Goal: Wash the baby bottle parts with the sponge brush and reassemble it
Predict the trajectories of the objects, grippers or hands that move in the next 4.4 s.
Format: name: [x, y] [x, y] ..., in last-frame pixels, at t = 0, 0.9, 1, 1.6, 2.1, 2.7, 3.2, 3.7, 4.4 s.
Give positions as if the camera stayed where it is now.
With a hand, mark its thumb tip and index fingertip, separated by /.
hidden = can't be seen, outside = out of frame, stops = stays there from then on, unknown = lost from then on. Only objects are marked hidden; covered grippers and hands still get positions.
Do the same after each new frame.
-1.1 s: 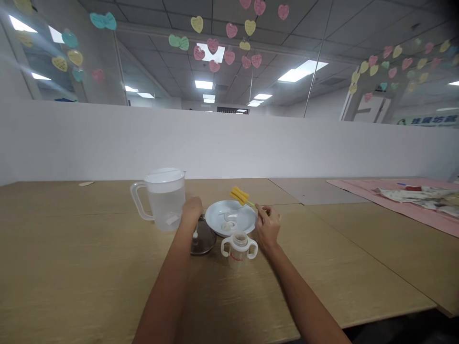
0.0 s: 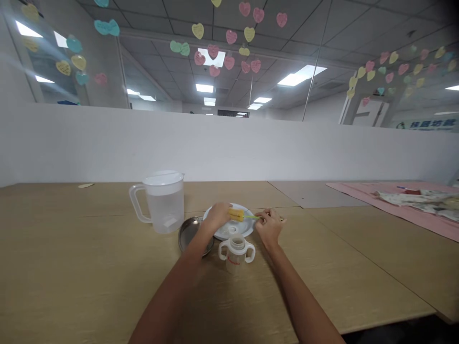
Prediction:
yellow sponge brush with green handle: [246, 217] [231, 224] [232, 222] [232, 216] [234, 213] [238, 214] [239, 225] [236, 222] [237, 219]
clear bottle cap: [226, 214] [219, 228] [217, 228] [187, 226] [189, 232] stops
left hand: [229, 217]/[232, 209] [214, 236]/[213, 219] [212, 235]/[210, 218] [190, 228]/[185, 219] [188, 237]/[193, 228] [191, 229]/[195, 222] [219, 245]/[223, 233] [219, 243]/[227, 231] [216, 236]/[218, 226]
right hand: [263, 220]/[256, 217] [245, 224]/[245, 216] [244, 223]/[244, 215] [245, 221]/[247, 217] [248, 219]/[252, 218] [254, 220]/[254, 220] [255, 222]/[256, 228] [255, 220]/[255, 226] [258, 222]/[257, 227]

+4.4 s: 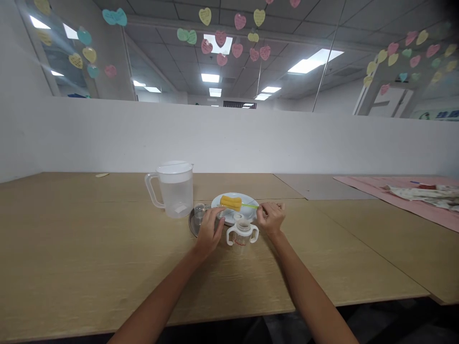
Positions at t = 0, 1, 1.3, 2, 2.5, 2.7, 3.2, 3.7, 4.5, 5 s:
yellow sponge brush with green handle: [242, 205] [247, 202] [250, 203] [251, 210] [246, 215] [246, 215] [244, 214] [243, 213] [237, 210] [238, 207]
white screw collar ring: [240, 217] [240, 217] [240, 217] [240, 217] [229, 217] [229, 216] [223, 215] [218, 213] [214, 212] [213, 212]
clear silicone nipple: [219, 214] [203, 213] hidden hidden hidden hidden hidden hidden hidden hidden
left hand: [223, 219]/[225, 210] [204, 211]/[200, 223] [203, 215]/[200, 218] [198, 219]/[202, 208] [226, 229]/[229, 215] [225, 228]/[228, 217] [222, 224]/[222, 210] [218, 219]/[218, 216] [219, 219]/[214, 207] [218, 218]/[213, 207]
right hand: [261, 208]/[260, 213] [267, 202]/[265, 205] [270, 204]/[268, 205] [268, 204]/[266, 202] [265, 206]/[260, 203] [264, 205]/[260, 203] [264, 205]/[260, 204] [262, 205]/[259, 205] [249, 208]/[253, 211] [248, 205]/[254, 211]

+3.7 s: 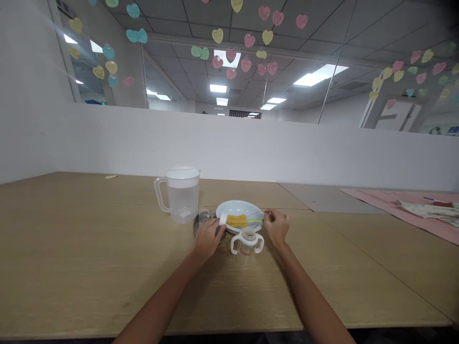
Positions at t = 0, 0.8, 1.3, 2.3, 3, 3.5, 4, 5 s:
yellow sponge brush with green handle: [248, 221] [243, 217] [244, 215] [245, 214] [248, 214] [254, 215] [251, 213] [261, 205]
white screw collar ring: [223, 220] [220, 218] [219, 218] [216, 217] [204, 226] stops
left hand: [224, 225]/[224, 223] [225, 226]/[220, 213] [224, 225]/[220, 213] [219, 221]/[215, 212] [206, 227]/[203, 224] [206, 227]/[202, 219] [207, 228]/[201, 219] [259, 257]/[252, 233]
right hand: [268, 214]/[265, 213] [255, 216]/[258, 220] [254, 213]/[260, 219] [254, 214]/[260, 220] [258, 214]/[262, 220] [264, 217]/[266, 223] [262, 215]/[264, 219] [270, 209]/[267, 214]

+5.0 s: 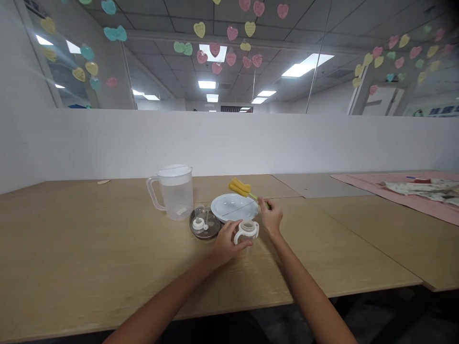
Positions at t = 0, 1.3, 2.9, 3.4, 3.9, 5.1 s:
yellow sponge brush with green handle: [250, 195] [234, 211] [260, 226] stops
baby bottle with white handles: [246, 234] [216, 213] [247, 243] stops
left hand: [252, 244]/[245, 223] [218, 219]/[223, 204] [214, 220]/[212, 209] [210, 224]/[208, 221] [209, 226]/[203, 229] [215, 218]/[220, 214]
right hand: [260, 198]/[259, 203] [246, 211]/[251, 212] unknown

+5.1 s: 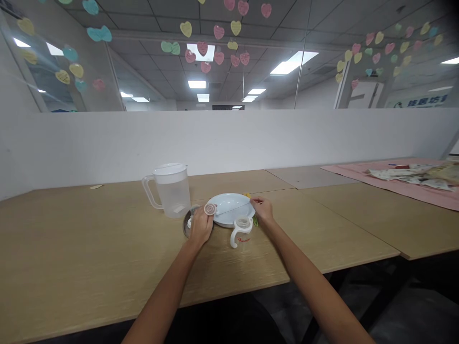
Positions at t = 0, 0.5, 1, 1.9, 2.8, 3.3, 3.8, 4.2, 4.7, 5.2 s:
clear silicone nipple: [210, 208] [212, 207] [218, 209] [220, 209] [221, 211] [220, 211] [220, 210] [219, 209] [219, 209] [237, 203]
thin wire straw brush: [234, 207] [240, 207] [242, 196] [238, 199] [240, 201] [238, 201] [235, 201] [234, 202] [235, 203] [249, 197]
left hand: [212, 212]/[216, 208] [212, 211]/[217, 208] [216, 211]/[219, 209] [218, 212]/[220, 210] [218, 212]/[220, 212] [216, 212]/[217, 211] [216, 211]/[217, 211] [216, 211]/[217, 211] [217, 212]/[218, 213] [233, 203]/[235, 202]
right hand: [251, 201]/[251, 201] [256, 197]/[257, 195] [265, 189]/[267, 191] [260, 190]/[262, 190] [259, 190]/[261, 191] unknown

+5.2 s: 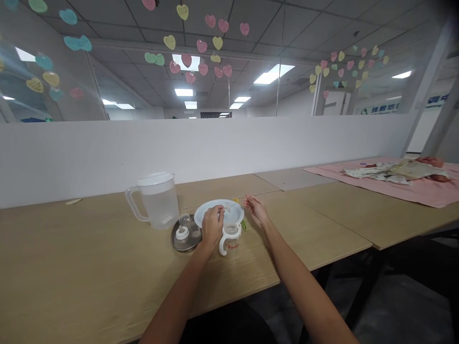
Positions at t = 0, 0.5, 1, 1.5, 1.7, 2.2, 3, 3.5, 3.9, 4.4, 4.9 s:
clear silicone nipple: [226, 209] [224, 211] [224, 212] [226, 211] [226, 210] [225, 211] [227, 212] [226, 213] [229, 214] [222, 213] [211, 208]
left hand: [223, 210]/[225, 209] [220, 213]/[222, 211] [221, 213]/[224, 212] [221, 214]/[224, 212] [222, 215]/[224, 213] [222, 215]/[223, 213] [223, 215]/[225, 210] [223, 215]/[225, 211] [225, 216]/[228, 212] [221, 216]/[223, 214] [208, 206]/[211, 205]
right hand: [246, 196]/[248, 198] [239, 197]/[239, 199] [228, 205]/[228, 206] [233, 199]/[228, 207] [240, 194]/[232, 205] [235, 202]/[227, 200] [230, 207]/[232, 214] [245, 196]/[241, 201] unknown

